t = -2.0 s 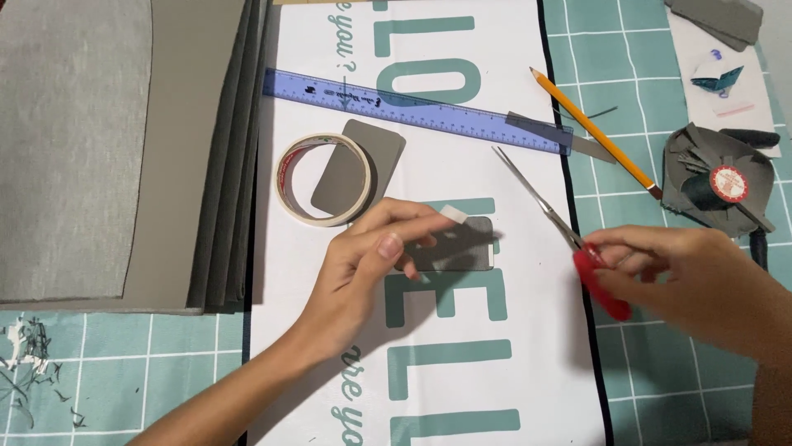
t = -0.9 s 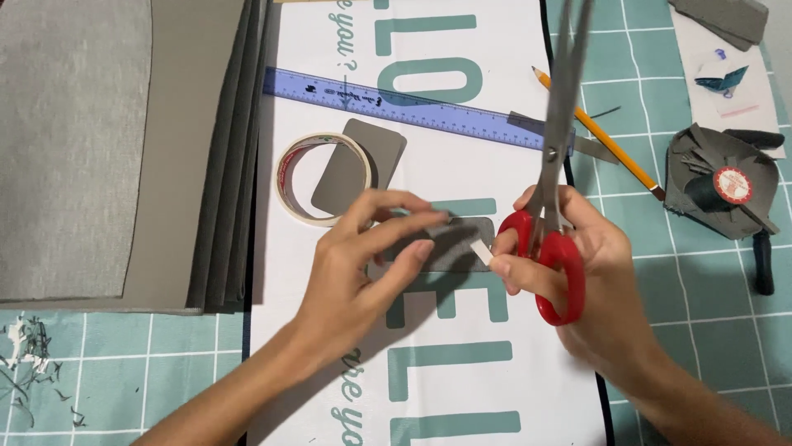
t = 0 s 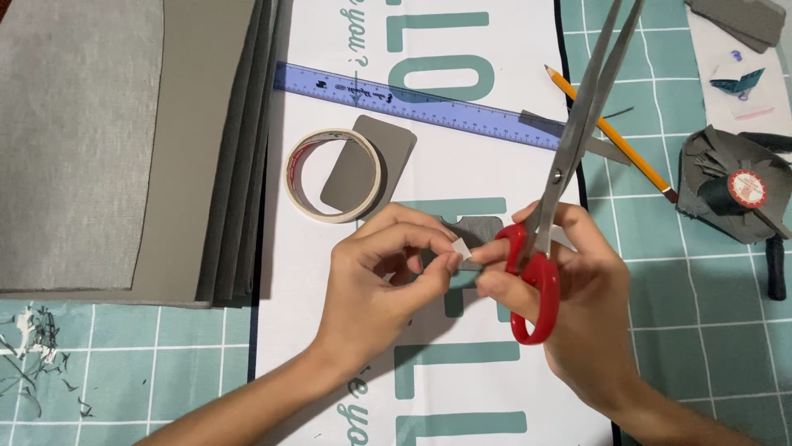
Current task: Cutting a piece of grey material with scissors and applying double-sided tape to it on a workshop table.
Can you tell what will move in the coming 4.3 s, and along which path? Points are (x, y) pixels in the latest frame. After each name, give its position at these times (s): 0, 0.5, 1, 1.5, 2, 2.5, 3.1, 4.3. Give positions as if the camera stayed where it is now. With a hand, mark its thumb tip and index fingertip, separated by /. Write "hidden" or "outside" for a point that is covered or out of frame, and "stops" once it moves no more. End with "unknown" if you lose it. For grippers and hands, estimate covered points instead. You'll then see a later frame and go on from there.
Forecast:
red-handled scissors: (556, 186) (517, 340) (504, 330) (500, 324) stops
small white tape strip: (462, 249) (479, 249) (477, 258) (475, 256) (470, 254) stops
left hand: (455, 255)/(455, 258) (471, 256)/(474, 259) (469, 267)/(468, 267) (468, 264)/(467, 264) stops
right hand: (481, 277)/(511, 224) (510, 347)/(490, 364) (490, 434)/(494, 365) (475, 435)/(486, 361) (469, 433)/(486, 360) (466, 435)/(488, 362) (467, 428)/(490, 362) (460, 423)/(494, 371)

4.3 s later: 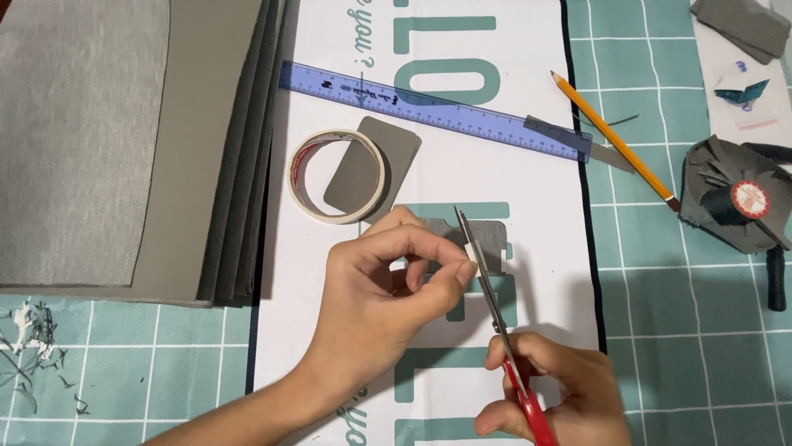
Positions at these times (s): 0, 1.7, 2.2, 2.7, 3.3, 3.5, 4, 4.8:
red-handled scissors: (502, 331) hidden hidden (537, 381) (559, 323) (551, 322) (541, 312) (533, 314)
small white tape strip: (474, 258) hidden hidden hidden hidden hidden hidden (513, 269)
left hand: (469, 267)/(468, 271) (475, 281)/(469, 173) (476, 290)/(467, 178) (475, 278)/(463, 175) (469, 249)/(500, 232) (467, 267)/(514, 246) (491, 303)/(492, 234) (464, 249)/(488, 248)

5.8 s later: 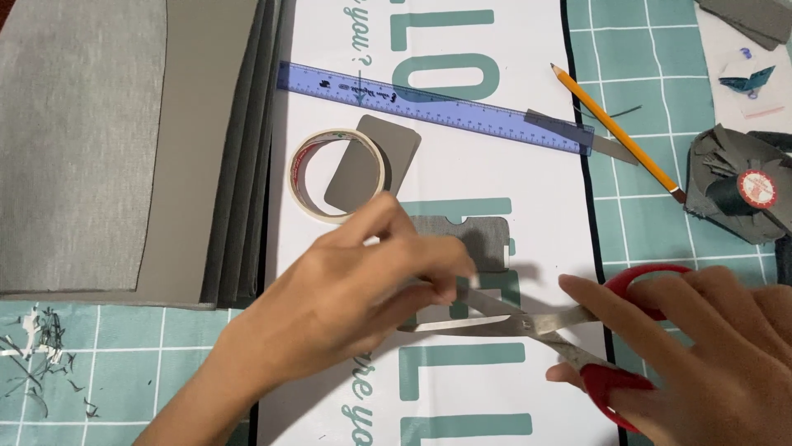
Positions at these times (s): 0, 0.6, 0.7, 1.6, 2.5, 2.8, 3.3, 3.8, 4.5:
red-handled scissors: (532, 325) (582, 215) (581, 194) (581, 185) stops
notched grey material piece: (467, 240) (467, 240) (467, 240) (467, 240) (467, 240) (467, 240) (470, 233) (489, 236) (471, 232)
small white tape strip: (501, 252) (471, 194) (482, 191) (530, 229) (481, 262) (484, 262) (546, 203) (528, 216) (511, 245)
small white tape strip: hidden (373, 108) (378, 111) (425, 139) (402, 188) (419, 194) hidden hidden hidden
left hand: (443, 277)/(460, 271) (384, 221)/(383, 116) (376, 211)/(405, 128) (377, 238)/(437, 143) (463, 257)/(404, 207) (471, 255)/(422, 210) (445, 296)/(503, 227) (415, 292)/(464, 250) (448, 321)/(487, 294)
right hand: (547, 366)/(576, 280) (603, 277)/(626, 193) (600, 273)/(640, 177) (542, 237)/(534, 221) (496, 278)/(496, 264) (497, 267)/(504, 268) (561, 211)/(558, 213) (542, 216)/(535, 219) (523, 241)/(522, 254)

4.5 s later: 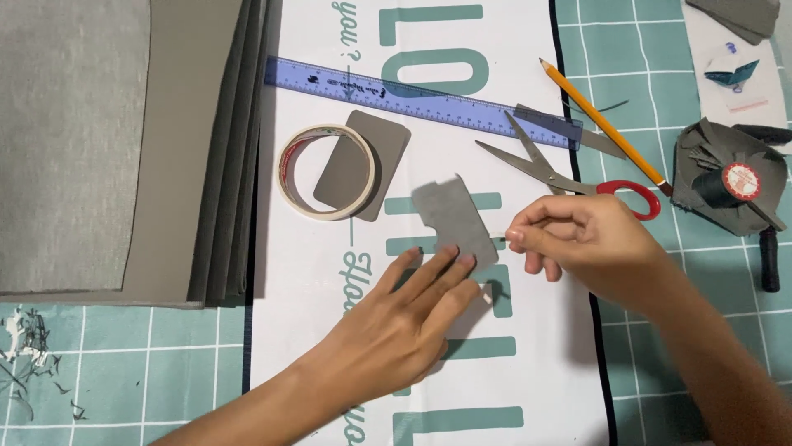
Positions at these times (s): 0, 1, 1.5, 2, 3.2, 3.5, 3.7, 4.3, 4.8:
small white tape strip: (497, 239) (482, 259) stops
left hand: (435, 315)/(473, 287) (448, 300)/(461, 290) (451, 307)/(463, 293) (457, 317)/(461, 296) (456, 317)/(467, 294) (458, 316)/(469, 294) (457, 316)/(471, 292) (471, 315)/(474, 297) (463, 316)/(467, 293)
right hand: (509, 235)/(508, 248) (493, 250)/(511, 268) (490, 254)/(514, 271) (488, 250)/(510, 274) (497, 249)/(546, 260) (496, 255)/(527, 258) (502, 254)/(532, 259) (497, 251)/(528, 257) (490, 257)/(524, 255)

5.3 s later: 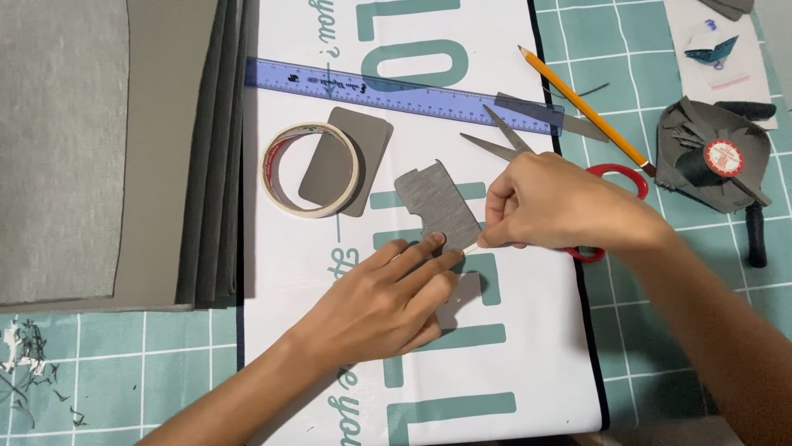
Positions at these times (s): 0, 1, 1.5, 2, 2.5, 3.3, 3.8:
notched grey material piece: (438, 209) (432, 196) (432, 196) (432, 196) (449, 228) (461, 254) (461, 255)
small white tape strip: (470, 248) hidden hidden (466, 237) (495, 250) hidden hidden
small white tape strip: hidden (441, 218) (458, 232) (469, 215) (478, 203) (431, 223) (423, 226)
left hand: (446, 303)/(441, 288) (380, 251)/(447, 227) (405, 263)/(457, 234) (417, 255)/(434, 207) (467, 313)/(464, 261) (473, 331)/(475, 276) (467, 332)/(470, 280)
right hand: (480, 248)/(504, 244) (465, 231)/(454, 217) (469, 239)/(466, 234) (480, 226)/(483, 235) (487, 207)/(486, 217) (444, 215)/(457, 238) (433, 216)/(443, 238)

